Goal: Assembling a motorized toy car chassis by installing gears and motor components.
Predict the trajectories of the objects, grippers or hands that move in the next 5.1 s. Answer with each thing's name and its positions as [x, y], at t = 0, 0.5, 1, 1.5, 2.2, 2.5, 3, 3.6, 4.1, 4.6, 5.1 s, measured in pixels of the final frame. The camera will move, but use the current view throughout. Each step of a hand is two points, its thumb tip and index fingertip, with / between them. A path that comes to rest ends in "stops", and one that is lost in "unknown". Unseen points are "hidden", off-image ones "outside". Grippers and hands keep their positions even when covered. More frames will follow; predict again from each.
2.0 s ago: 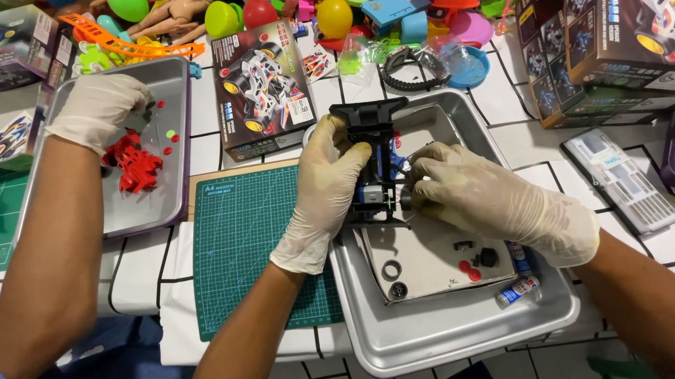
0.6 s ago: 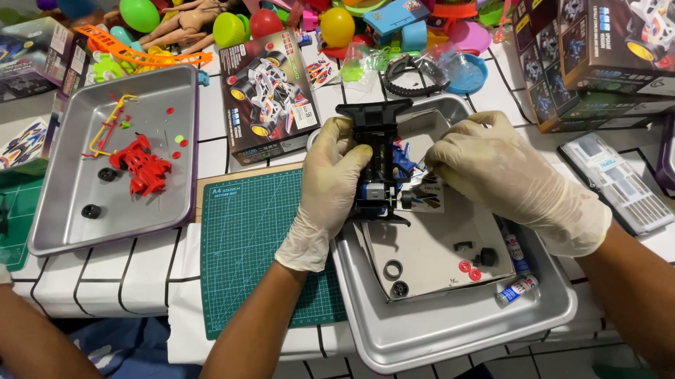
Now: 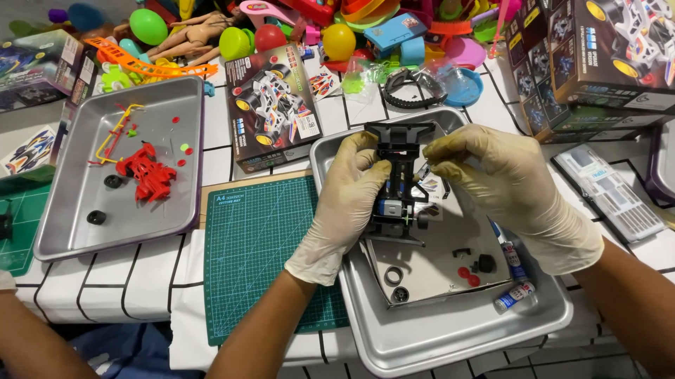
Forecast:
black toy car chassis: [397, 181] [409, 188] [415, 192] [415, 194] [413, 195] [411, 195] [411, 198] [414, 204] [420, 200] stops
left hand: [387, 163]/[384, 138] [402, 171]/[403, 152] [410, 176]/[406, 153] [411, 178]/[408, 156] [407, 174]/[404, 162] [403, 174]/[402, 165] [396, 185]/[411, 157] [406, 173]/[410, 165] [393, 194]/[412, 158] [396, 188]/[416, 156] [398, 187]/[417, 156]
right hand: [434, 169]/[432, 151] [421, 166]/[425, 155] [423, 165]/[441, 160] [421, 170]/[432, 165] [415, 173]/[413, 160] [421, 168]/[422, 161] [421, 164]/[430, 145] [416, 170]/[422, 157] [421, 161]/[432, 159] [422, 165]/[427, 161] [421, 163]/[435, 171]

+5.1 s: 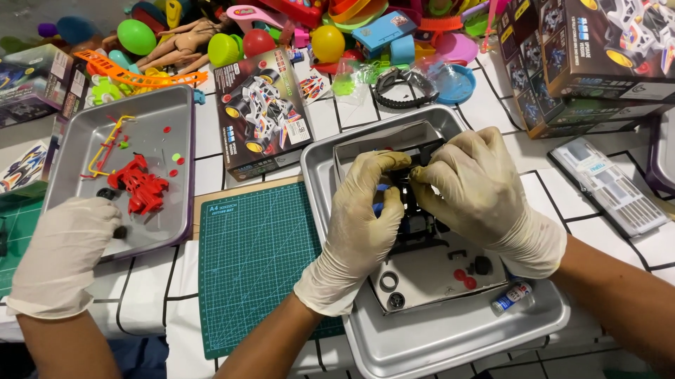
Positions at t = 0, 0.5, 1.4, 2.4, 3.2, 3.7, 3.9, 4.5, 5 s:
right hand: [412, 167]/[426, 175] [409, 175]/[417, 174] [409, 178]/[411, 172] [412, 174]/[412, 172] [415, 173]/[418, 170] [416, 172]/[415, 173] [412, 175]/[415, 174] [419, 176]/[413, 173] [418, 172]/[411, 179]

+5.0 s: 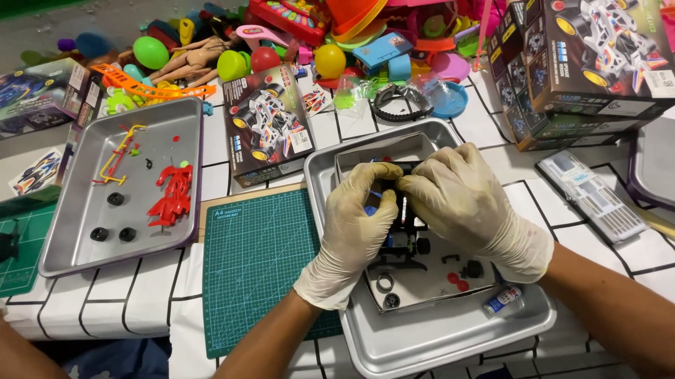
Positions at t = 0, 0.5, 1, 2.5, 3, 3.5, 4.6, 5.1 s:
left hand: [389, 188]/[397, 171] [387, 184]/[376, 127] [384, 189]/[371, 136] [385, 189]/[390, 156] [388, 189]/[392, 157] [388, 197]/[384, 141] [388, 196]/[384, 140] [390, 192]/[391, 142]

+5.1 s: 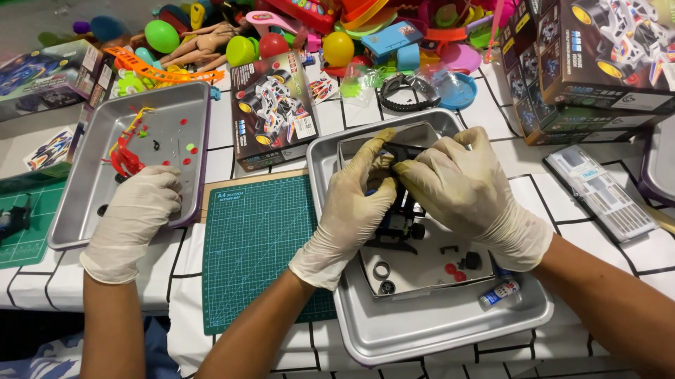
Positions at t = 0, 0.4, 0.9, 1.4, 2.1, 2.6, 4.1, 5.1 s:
left hand: [390, 179]/[392, 128] [391, 172]/[397, 152] [383, 175]/[390, 160] [382, 175]/[389, 159] [383, 174]/[388, 160] [383, 168]/[383, 150] [388, 177]/[386, 139] [386, 172]/[369, 124]

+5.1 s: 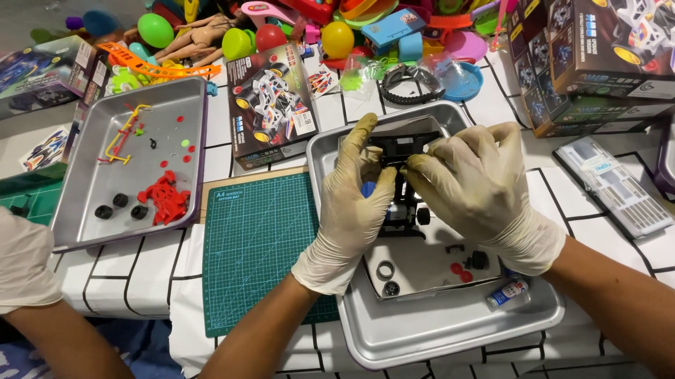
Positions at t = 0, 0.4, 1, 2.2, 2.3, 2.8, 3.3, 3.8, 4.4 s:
black toy car chassis: [401, 187] [401, 188] [402, 194] [401, 188] [403, 187] [404, 188] [404, 184] [374, 165] [376, 164]
left hand: [389, 169]/[371, 119] [393, 170]/[394, 125] [385, 178]/[384, 123] [389, 168]/[370, 116] [387, 169]/[370, 116] [387, 171]/[372, 116] [390, 170]/[371, 118] [355, 153]/[327, 107] [358, 151]/[340, 102]
right hand: [403, 157]/[418, 162] [407, 155]/[419, 163] [414, 171]/[402, 162] [406, 163]/[416, 166] [405, 163]/[414, 163] [413, 162]/[410, 162] [423, 159]/[423, 158] [409, 194]/[414, 190] [403, 262]/[380, 257]

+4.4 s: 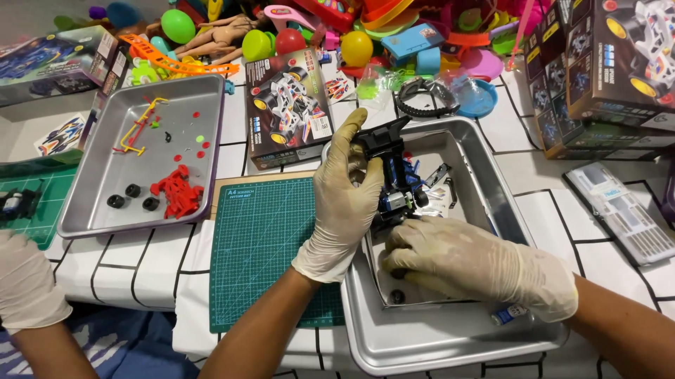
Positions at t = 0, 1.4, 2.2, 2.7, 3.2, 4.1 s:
black toy car chassis: [389, 174] [390, 170] [385, 161] [384, 155] [378, 152] [365, 149]
blue toy car body shell: [412, 176] [412, 176] [412, 176] [412, 176] [412, 176] [403, 187]
left hand: [372, 160]/[358, 111] [371, 154]/[375, 121] [363, 150]/[356, 106] [362, 148]/[355, 108] [356, 145]/[344, 112] [343, 137]/[328, 99]
right hand: [407, 271]/[384, 265] [456, 158]/[455, 146] [441, 303]/[447, 249] [423, 242]/[430, 243] [458, 266]/[468, 246] [437, 212]/[443, 221]

